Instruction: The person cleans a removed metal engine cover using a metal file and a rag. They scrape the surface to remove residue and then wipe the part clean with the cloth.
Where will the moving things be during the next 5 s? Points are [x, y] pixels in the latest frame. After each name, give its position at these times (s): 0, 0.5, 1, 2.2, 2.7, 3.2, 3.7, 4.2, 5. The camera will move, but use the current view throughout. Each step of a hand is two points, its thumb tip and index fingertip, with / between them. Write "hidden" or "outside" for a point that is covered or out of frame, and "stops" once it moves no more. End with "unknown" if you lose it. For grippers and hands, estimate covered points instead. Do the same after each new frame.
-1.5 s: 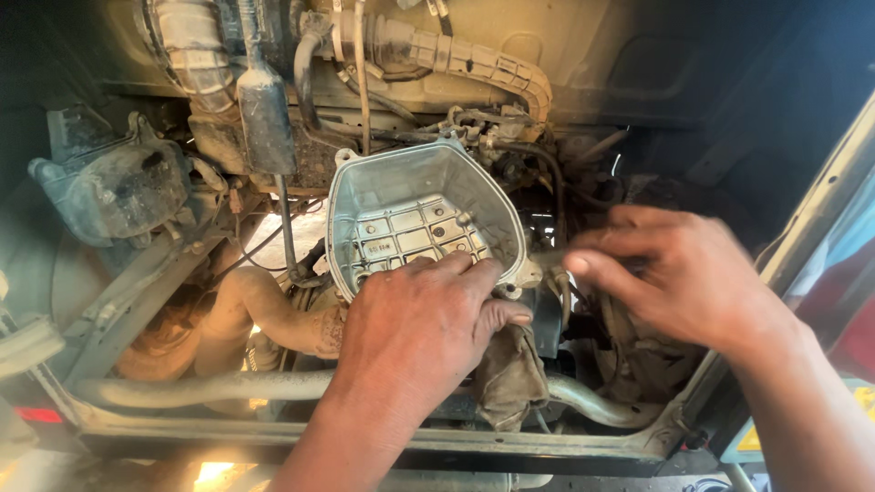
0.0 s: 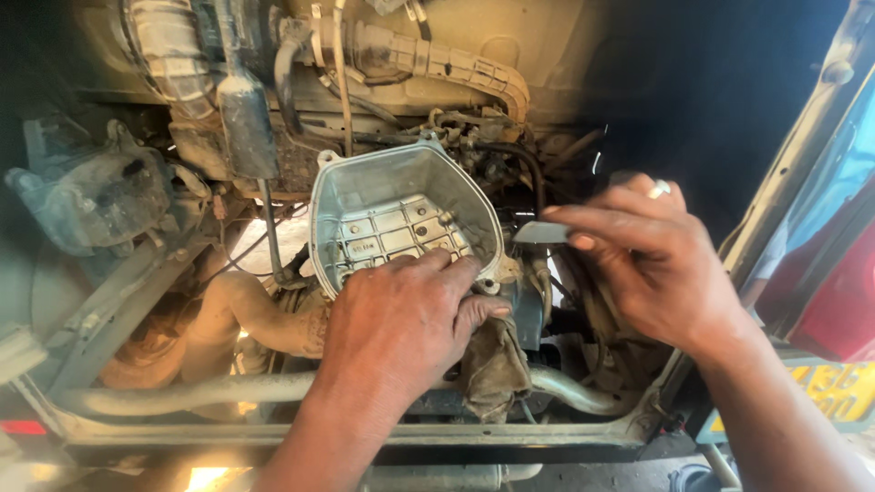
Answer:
flat metal file blade: [558, 234] [550, 242] [543, 250] [584, 275] [575, 282] [556, 258] [525, 209] [489, 263] [467, 300]
left hand: [508, 307]/[467, 275] [508, 311]/[470, 275] [505, 309]/[469, 274] [505, 310]/[475, 266] [496, 308]/[469, 267] [503, 310]/[463, 273] [502, 309]/[447, 289] [500, 315]/[445, 295] [488, 320]/[447, 289]
right hand: [574, 241]/[555, 218] [567, 270]/[520, 271] [589, 236]/[553, 236] [516, 265]/[520, 240] [512, 269]/[515, 249] [517, 260]/[523, 235] [535, 202]/[528, 187] [500, 263]/[489, 249] [482, 305]/[473, 292]

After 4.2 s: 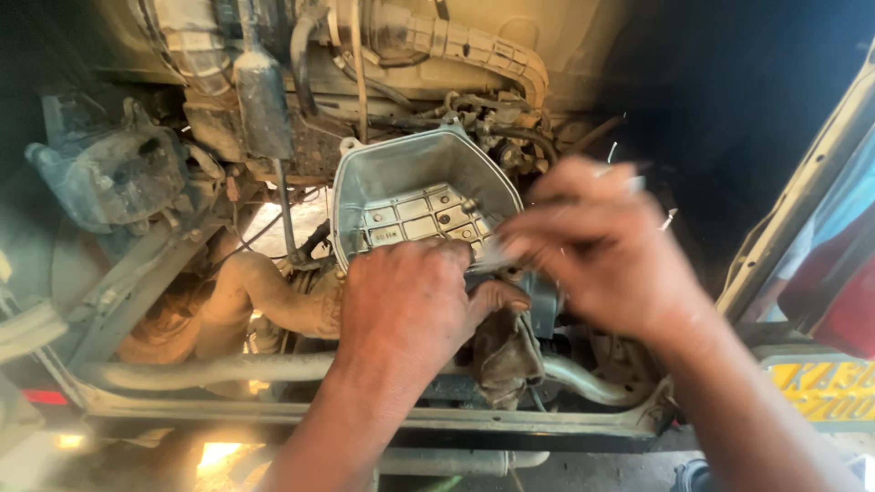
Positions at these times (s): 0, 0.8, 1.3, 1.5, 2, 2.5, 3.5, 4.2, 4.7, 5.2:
flat metal file blade: [506, 250] [483, 287] [490, 285] [525, 244] [520, 263] [595, 214] [544, 166] [532, 178] [542, 174] [503, 202]
left hand: [515, 303]/[460, 281] [503, 308]/[461, 276] [518, 313]/[459, 290] [514, 311]/[460, 293] [512, 308]/[458, 294] [516, 308]/[462, 284] [527, 311]/[460, 288] [516, 313]/[461, 300] [503, 313]/[459, 296] [513, 322]/[460, 298]
right hand: [517, 250]/[507, 235] [497, 292]/[489, 279] [498, 290]/[494, 273] [533, 240]/[528, 224] [528, 263]/[524, 244] [608, 218]/[612, 171] [509, 222]/[501, 206] [507, 242]/[503, 239] [515, 235]/[502, 222] [503, 260]/[507, 258]

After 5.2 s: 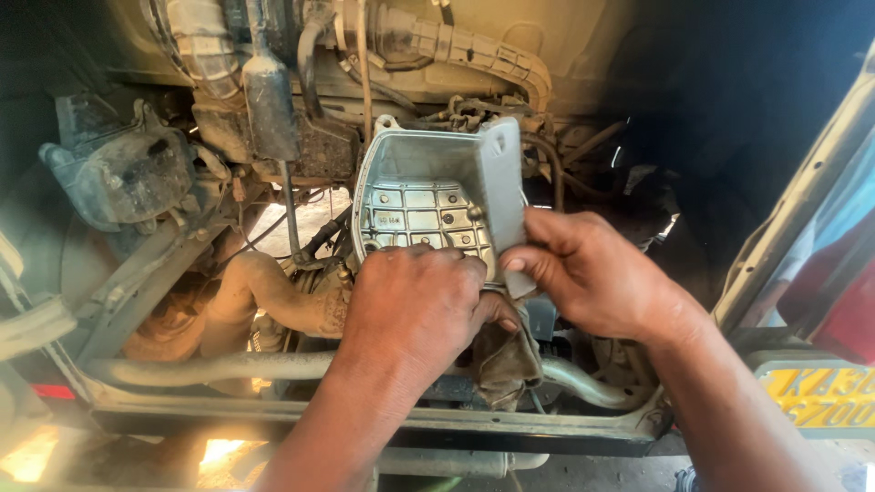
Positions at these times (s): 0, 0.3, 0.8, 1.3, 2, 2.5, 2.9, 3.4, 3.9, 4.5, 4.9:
silver metal engine cover: [437, 208] [433, 211] [433, 209] [427, 208] [422, 207] [423, 208] [419, 207] [422, 208] [426, 208] [427, 207] [433, 202]
flat metal file blade: [505, 202] [536, 178] [516, 195] [528, 179] [532, 173] [506, 192] [526, 176] [550, 176] [657, 173] [607, 162] [605, 131]
left hand: [514, 320]/[462, 297] [499, 313]/[453, 296] [505, 313]/[455, 294] [495, 309]/[449, 291] [484, 310]/[443, 283] [482, 316]/[437, 287] [482, 313]/[437, 284] [484, 312]/[441, 280] [473, 301]/[438, 279] [481, 303]/[441, 286] [482, 298]/[441, 284]
right hand: [505, 259]/[508, 257] [511, 239]/[501, 237] [504, 258]/[499, 252] [503, 240]/[492, 235] [500, 238]/[492, 238] [492, 252]/[481, 263] [501, 238]/[495, 231] [512, 237]/[509, 239] [599, 224]/[588, 199] [569, 190]/[563, 197] [570, 176]/[565, 194]

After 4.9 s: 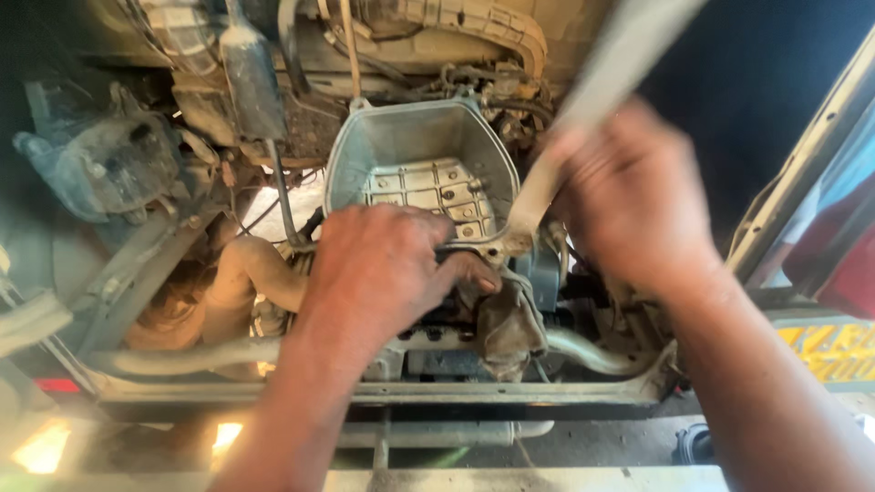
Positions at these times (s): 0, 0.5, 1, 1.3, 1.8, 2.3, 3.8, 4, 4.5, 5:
silver metal engine cover: [424, 175] [420, 175] [419, 178] [420, 176] [424, 189] [422, 209] [440, 210] stops
flat metal file blade: [602, 89] [609, 73] [566, 82] [541, 86] [602, 172] [600, 165] [555, 267] [587, 260] [599, 270] [608, 280]
left hand: [479, 273]/[436, 260] [469, 270]/[435, 250] [477, 274]/[440, 250] [479, 276]/[437, 250] [524, 264]/[481, 243] [363, 200]/[322, 172] [374, 221]/[331, 141] stops
right hand: [565, 139]/[561, 160] [565, 134]/[559, 155] [528, 147]/[525, 165] [510, 161]/[507, 177] [562, 186]/[541, 198] [568, 171]/[547, 202] [526, 280]/[536, 272] [511, 282]/[533, 270] [516, 286]/[528, 274] [518, 298]/[526, 285]

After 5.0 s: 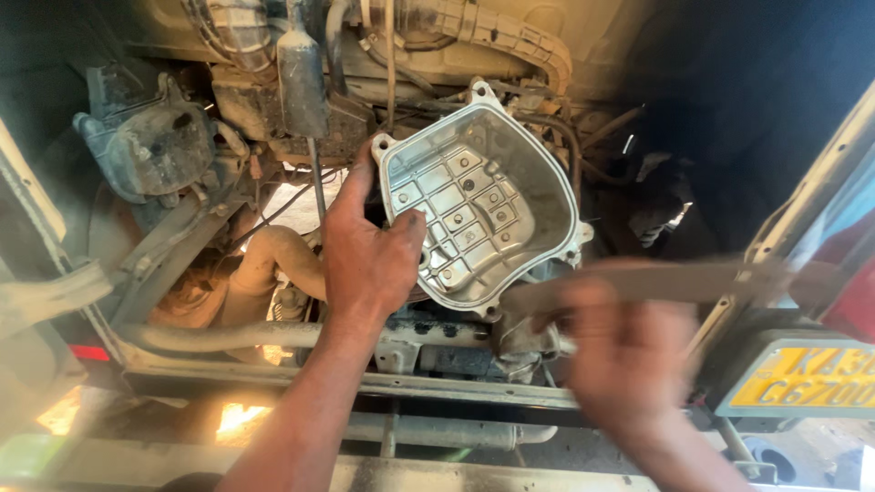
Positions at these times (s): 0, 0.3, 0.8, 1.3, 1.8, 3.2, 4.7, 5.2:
silver metal engine cover: [476, 205] [480, 209] [476, 208] [449, 190] [445, 188] [470, 194] [481, 198] [489, 202]
flat metal file blade: [643, 284] [586, 287] [729, 287] [592, 249] [553, 262] [554, 265] [595, 250] [573, 265]
left hand: [415, 211]/[375, 134] [416, 214]/[379, 137] [410, 222]/[371, 152] [405, 226]/[340, 168] [404, 225]/[338, 169] [431, 227]/[364, 181] [445, 234]/[390, 173] [451, 236]/[394, 172]
right hand: [551, 297]/[559, 285] [540, 303]/[546, 295] [661, 276]/[657, 265] [609, 267]/[601, 245] [565, 289]/[558, 237] [592, 290]/[550, 245] [620, 265]/[608, 232] [615, 263]/[576, 254]

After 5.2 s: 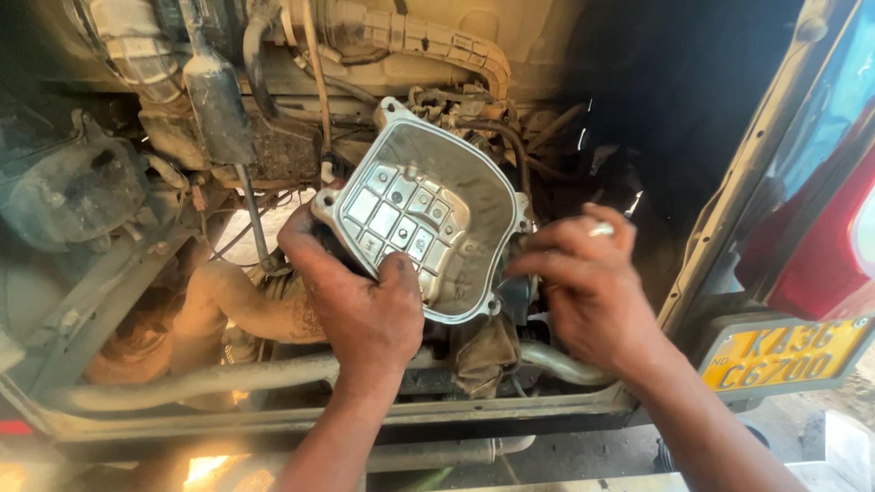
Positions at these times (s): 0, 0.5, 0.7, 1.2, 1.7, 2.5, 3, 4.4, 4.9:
silver metal engine cover: [425, 219] [423, 220] [422, 222] [419, 215] [416, 211] [421, 210] [417, 211] [422, 219] [399, 206]
flat metal file blade: [517, 273] [524, 273] [463, 330] [484, 290] [458, 333] [488, 287] [493, 289] [473, 338] [519, 271]
left hand: [390, 256]/[323, 197] [384, 261]/[326, 198] [381, 254]/[323, 189] [379, 252]/[322, 177] [372, 248]/[317, 178] [379, 243]/[326, 180] [373, 246]/[324, 181] [386, 242]/[325, 180] [355, 244]/[304, 188]
right hand: [558, 266]/[518, 262] [557, 267]/[530, 261] [527, 311]/[491, 307] [523, 298]/[480, 281] [529, 315]/[486, 306] [527, 287]/[490, 275] [535, 296]/[504, 285] [511, 309]/[468, 314] [520, 290]/[520, 277]

